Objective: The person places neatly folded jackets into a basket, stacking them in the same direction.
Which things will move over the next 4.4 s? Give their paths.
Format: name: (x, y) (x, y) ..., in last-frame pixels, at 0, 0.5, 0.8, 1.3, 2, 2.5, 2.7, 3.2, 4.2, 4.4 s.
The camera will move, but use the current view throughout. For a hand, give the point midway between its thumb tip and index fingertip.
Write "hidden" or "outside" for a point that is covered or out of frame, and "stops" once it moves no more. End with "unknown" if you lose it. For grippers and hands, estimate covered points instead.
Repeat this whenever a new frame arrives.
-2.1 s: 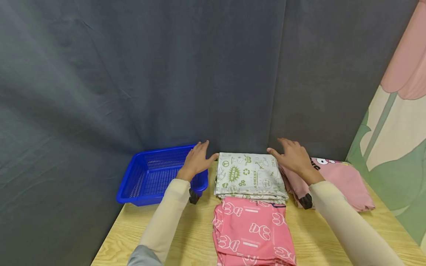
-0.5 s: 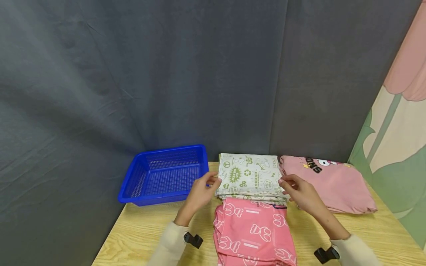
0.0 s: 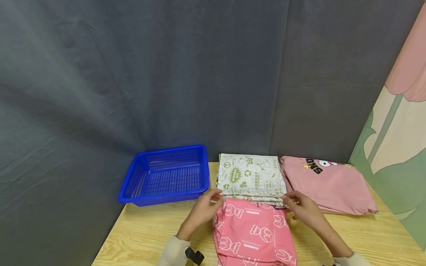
folded bright pink bunny-print jacket: (254, 235) (254, 235) (255, 235) (256, 235) (255, 230) (256, 220) (254, 213) (250, 200) (227, 181) (222, 180)
left hand: (227, 196) (229, 208) (232, 214) (233, 212) (232, 205) (233, 197) (233, 196) (232, 186) (209, 171) (205, 170)
right hand: (288, 197) (289, 215) (284, 220) (282, 215) (281, 208) (278, 197) (276, 195) (272, 185) (248, 167) (243, 165)

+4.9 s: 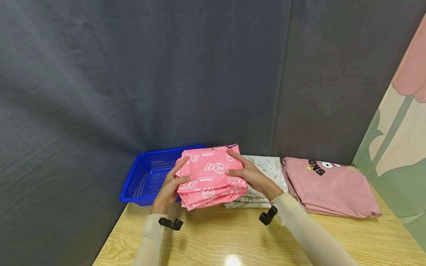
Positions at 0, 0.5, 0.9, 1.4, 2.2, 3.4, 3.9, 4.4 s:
folded bright pink bunny-print jacket: (211, 176) (202, 174) (195, 170) (188, 167) (181, 168) (178, 174) stops
left hand: (195, 167) (187, 164) (180, 161) (174, 160) (167, 161) (167, 170) (167, 165) (180, 158)
right hand: (231, 161) (223, 159) (217, 157) (211, 156) (204, 161) (202, 169) (205, 165) (214, 162)

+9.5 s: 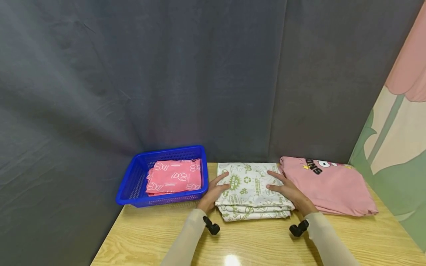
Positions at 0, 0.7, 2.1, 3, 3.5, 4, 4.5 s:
folded white jacket with green print: (252, 191) (254, 190) (257, 174) (245, 170) (235, 168) (224, 167) (212, 166)
left hand: (234, 179) (235, 177) (236, 163) (224, 157) (213, 155) (203, 154) (192, 154)
right hand: (272, 178) (273, 177) (279, 161) (268, 156) (257, 153) (247, 152) unknown

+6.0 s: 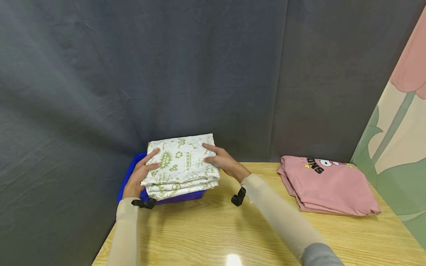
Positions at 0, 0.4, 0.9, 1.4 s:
folded white jacket with green print: (182, 166) (176, 166) (172, 168) (173, 169)
left hand: (165, 157) (160, 157) (155, 159) (158, 161)
right hand: (208, 151) (202, 153) (197, 156) (199, 160)

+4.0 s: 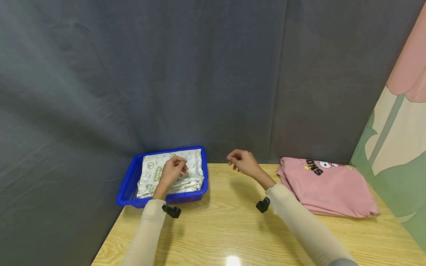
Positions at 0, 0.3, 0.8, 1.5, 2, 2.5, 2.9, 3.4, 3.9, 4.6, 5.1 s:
folded dusty pink cartoon jacket: (328, 187) (328, 187) (328, 187) (328, 187) (328, 187) (328, 187) (328, 187) (328, 187) (325, 187) (319, 188) (302, 188)
left hand: (191, 161) (201, 161) (219, 160) (247, 166) (263, 170) (273, 175) (278, 177) (283, 179) (288, 184) (289, 184) (273, 178)
right hand: (233, 159) (243, 159) (264, 159) (289, 159) (309, 161) (324, 164) (337, 167) (359, 171) (362, 186) (354, 189) (331, 188)

